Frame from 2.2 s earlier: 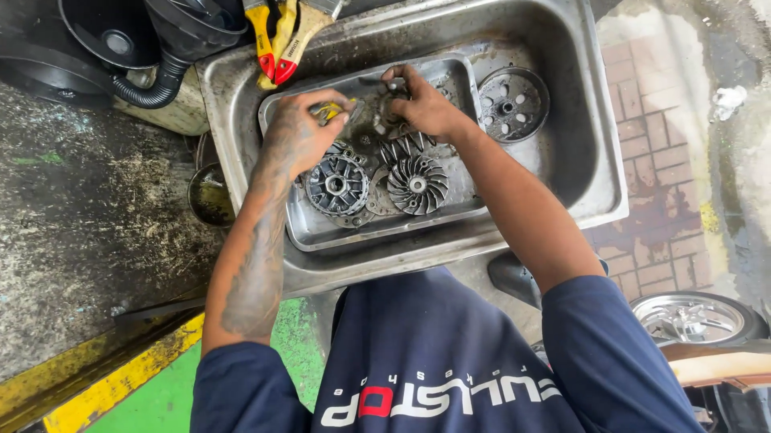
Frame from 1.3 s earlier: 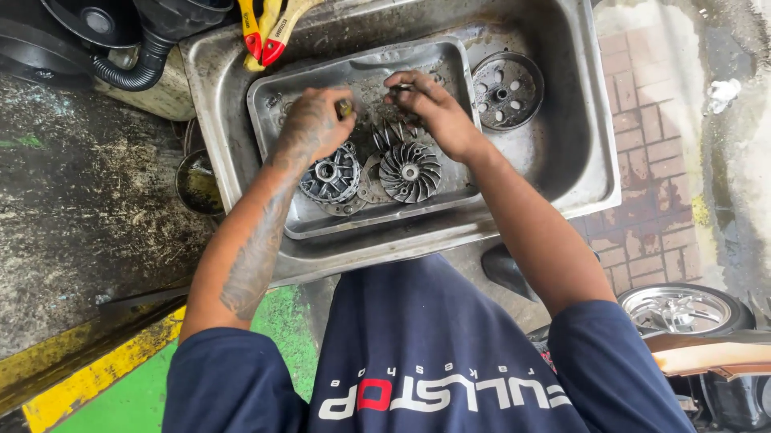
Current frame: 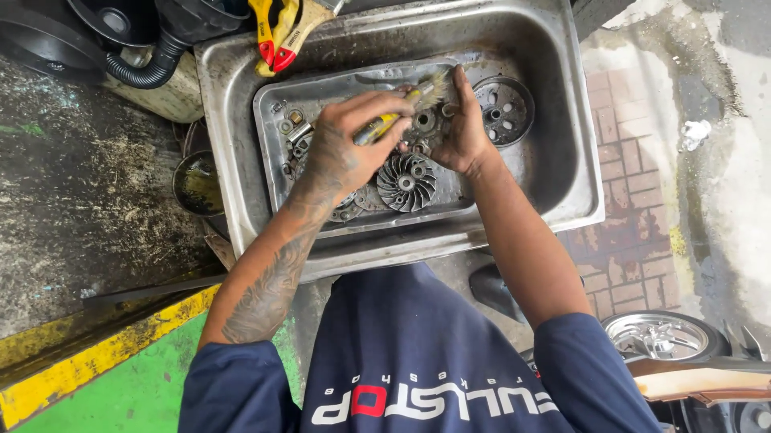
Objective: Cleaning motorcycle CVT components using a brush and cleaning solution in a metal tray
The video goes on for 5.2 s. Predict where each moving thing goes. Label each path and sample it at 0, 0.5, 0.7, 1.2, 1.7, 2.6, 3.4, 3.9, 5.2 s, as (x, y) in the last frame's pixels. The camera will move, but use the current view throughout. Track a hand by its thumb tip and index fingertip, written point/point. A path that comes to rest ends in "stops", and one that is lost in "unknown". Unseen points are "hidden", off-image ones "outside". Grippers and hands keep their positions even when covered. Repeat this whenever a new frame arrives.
metal variator ramp plate: (428, 120) (436, 107) (437, 104) (437, 110) (445, 102) (449, 118) (443, 129) (437, 114) (437, 113)
left hand: (416, 137)/(418, 125) (415, 133)/(416, 121) (412, 135)/(414, 123) (406, 126)/(409, 117) (411, 140)/(416, 127) (417, 125)/(424, 115) (401, 133)/(415, 134) (394, 123)/(404, 121) (418, 121)/(424, 116)
right hand: (462, 66)/(410, 101) (476, 57)/(411, 69) (472, 56)/(407, 75) (466, 59)/(411, 85) (476, 57)/(425, 78) (479, 66)/(418, 110) (460, 74)/(411, 113) (435, 89)/(427, 98) (420, 128)/(419, 112)

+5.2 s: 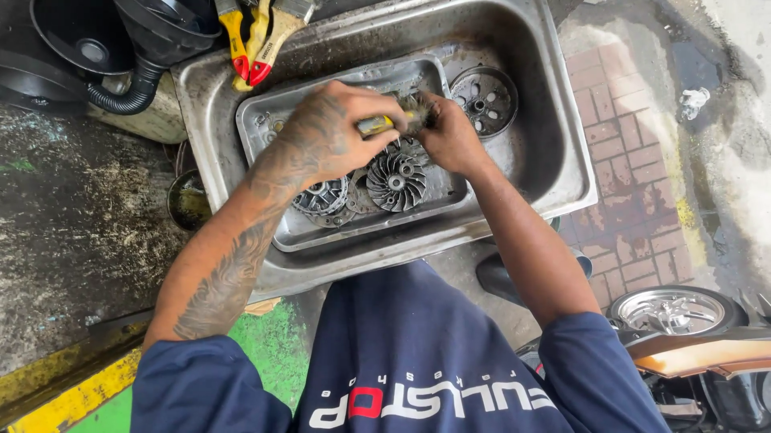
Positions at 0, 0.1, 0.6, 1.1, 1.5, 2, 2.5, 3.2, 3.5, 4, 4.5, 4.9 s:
yellow-handled cleaning brush: (390, 120) (375, 93) (353, 107) (391, 117) (390, 130) (386, 124) (346, 137) (313, 139) (331, 129) (369, 125) (338, 106) (355, 98)
metal variator ramp plate: (417, 113) (409, 106) (418, 88) (418, 85) (423, 85) (423, 86) (429, 111) (483, 99) stops
large coil spring with collar: (398, 143) (398, 143) (398, 143) (398, 143) (398, 143) (398, 143) (398, 143) (398, 143) (374, 97) (392, 38) (409, 80) (416, 95)
left hand: (395, 124)/(400, 119) (387, 111)/(393, 105) (357, 114)/(357, 103) (392, 135)/(396, 120) (394, 140)/(397, 131) (391, 143)/(400, 133) (353, 150)/(356, 138) (323, 151)/(325, 136) (342, 141)/(345, 136) (376, 131)/(376, 122) (360, 117)/(362, 110) (369, 107)/(367, 98)
right hand: (402, 130)/(400, 114) (403, 128)/(402, 115) (422, 107)/(426, 95) (427, 89)/(428, 80) (444, 70)/(439, 73) (445, 79)/(433, 80) (434, 107)/(437, 96) (413, 150)/(389, 109) (418, 137)/(414, 110) (416, 72)/(397, 86) (420, 78)/(399, 85) (406, 100)/(384, 94)

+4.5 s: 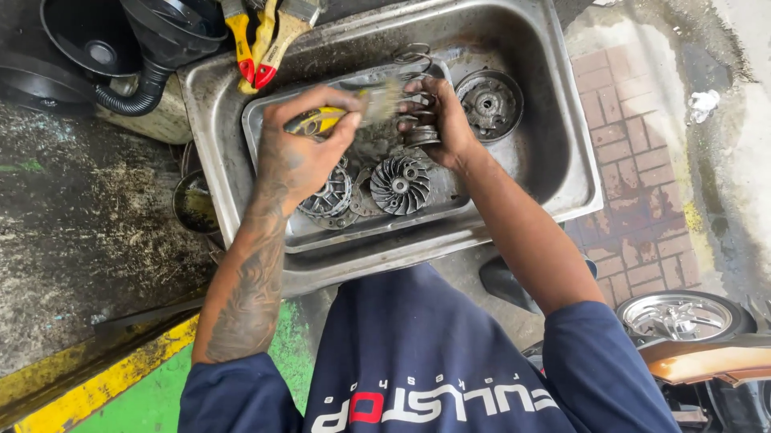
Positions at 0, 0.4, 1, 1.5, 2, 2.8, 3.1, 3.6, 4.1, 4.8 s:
yellow-handled cleaning brush: (343, 112) (361, 104) (358, 107) (327, 118) (348, 145) (343, 117) (350, 117) (373, 127) (394, 146) (380, 135)
large coil spring with collar: (417, 96) (423, 112) (415, 114) (429, 114) (466, 97) (448, 85) (443, 84) (453, 99) (478, 82) (503, 92)
left hand: (366, 123)/(367, 116) (375, 113)/(373, 104) (370, 113)/(369, 108) (341, 125)/(345, 115) (360, 152)/(362, 148) (361, 124)/(361, 115) (371, 132)/(370, 121) (376, 143)/(378, 130) (382, 156)/(399, 145) (393, 142)/(396, 132)
right hand: (425, 82)/(404, 89) (412, 104)/(389, 97) (384, 148)/(411, 77) (407, 155)/(415, 100) (440, 85)/(429, 92) (432, 83)/(410, 76) (425, 85)/(414, 85) (421, 95)/(418, 80) (457, 49)/(443, 62) (474, 50)/(455, 59)

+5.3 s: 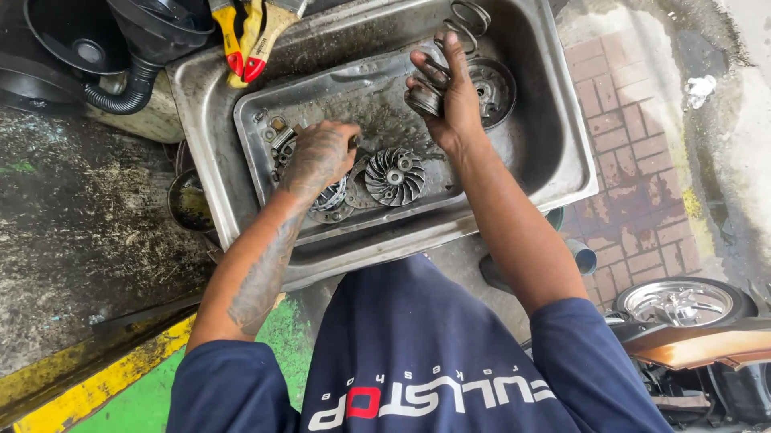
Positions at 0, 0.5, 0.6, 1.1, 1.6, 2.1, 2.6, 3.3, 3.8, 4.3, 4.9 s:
yellow-handled cleaning brush: (353, 142) (344, 102) (373, 119) (368, 124) (391, 146) (338, 123) (386, 123) (371, 120) (377, 125) (375, 129) (318, 163)
large coil spring with collar: (447, 58) (425, 71) (409, 68) (446, 75) (433, 76) (449, 62) (438, 63) (453, 42) (439, 58) (438, 54) (482, 44)
left hand: (356, 149)/(361, 144) (363, 114)/(364, 104) (378, 120)/(381, 111) (376, 136)/(380, 130) (398, 141)/(396, 138) (343, 140)/(347, 129) (389, 133)/(397, 122) (382, 132)/(387, 121) (394, 125)/(398, 120) (396, 129)/(398, 123) (333, 165)/(339, 162)
right hand: (455, 36)/(439, 43) (420, 53)/(417, 57) (409, 59)/(408, 56) (453, 46)/(447, 54) (443, 44)/(442, 48) (459, 37)/(452, 41) (444, 43)/(444, 44) (465, 18)/(459, 18) (450, 30)/(449, 35) (454, 29)/(454, 29) (466, 60)/(495, 43)

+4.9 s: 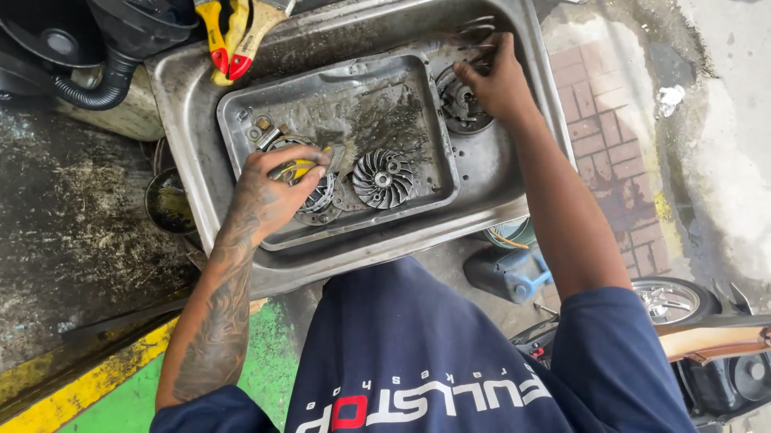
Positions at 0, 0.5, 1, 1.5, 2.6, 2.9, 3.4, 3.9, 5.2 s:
yellow-handled cleaning brush: (307, 165) (338, 136) (306, 107) (361, 133) (360, 137) (330, 108) (349, 115) (360, 126) (385, 116)
large coil spring with collar: (475, 51) (447, 74) stops
finned drive pulley face: (383, 179) (383, 179) (385, 177) (385, 122) (387, 106) (385, 106) (391, 112) (400, 102) (417, 106)
left hand: (323, 167)/(329, 165) (336, 148)/(346, 139) (326, 126)/(324, 117) (360, 150)/(369, 142) (361, 138)/(360, 130) (351, 120)/(351, 114) (356, 122)/(359, 111) (363, 131)/(369, 119) (387, 135)/(396, 126)
right hand: (455, 65)/(484, 49) (392, 176)/(383, 141) (391, 177)/(382, 148) (381, 127)/(389, 111) (396, 102)/(393, 89) (395, 102)/(393, 85) (393, 107)/(397, 92) (401, 101)/(409, 85) (407, 110)/(416, 88)

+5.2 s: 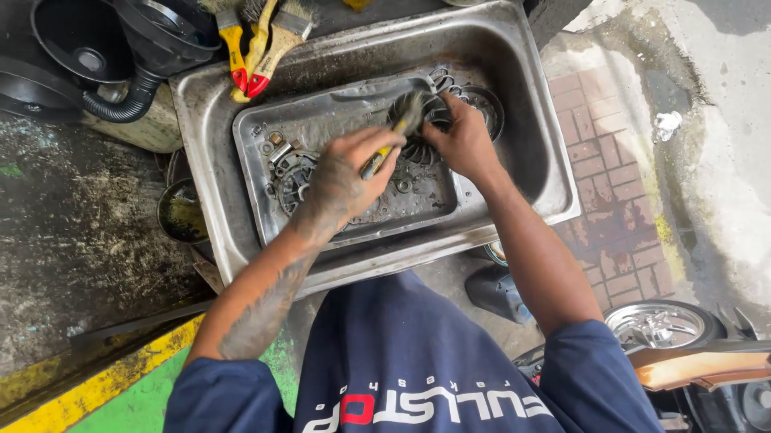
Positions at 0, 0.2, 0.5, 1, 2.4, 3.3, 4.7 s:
yellow-handled cleaning brush: (393, 136) (395, 128) (395, 134) (394, 132) (388, 134) (382, 146) (352, 160)
finned drive pulley face: (423, 126) (416, 123) (413, 124) (417, 124) (410, 126) (418, 124) (408, 147)
left hand: (394, 153)/(403, 145) (399, 153)/(405, 144) (395, 152)/(404, 144) (395, 151)/(402, 144) (390, 158)/(394, 149) (384, 150)/(391, 143) (352, 168)/(359, 157)
right hand: (412, 131)/(422, 110) (414, 125)/(423, 100) (410, 128)/(416, 106) (408, 132)/(414, 106) (404, 125)/(412, 112) (417, 124)/(422, 110) (414, 156)/(411, 135)

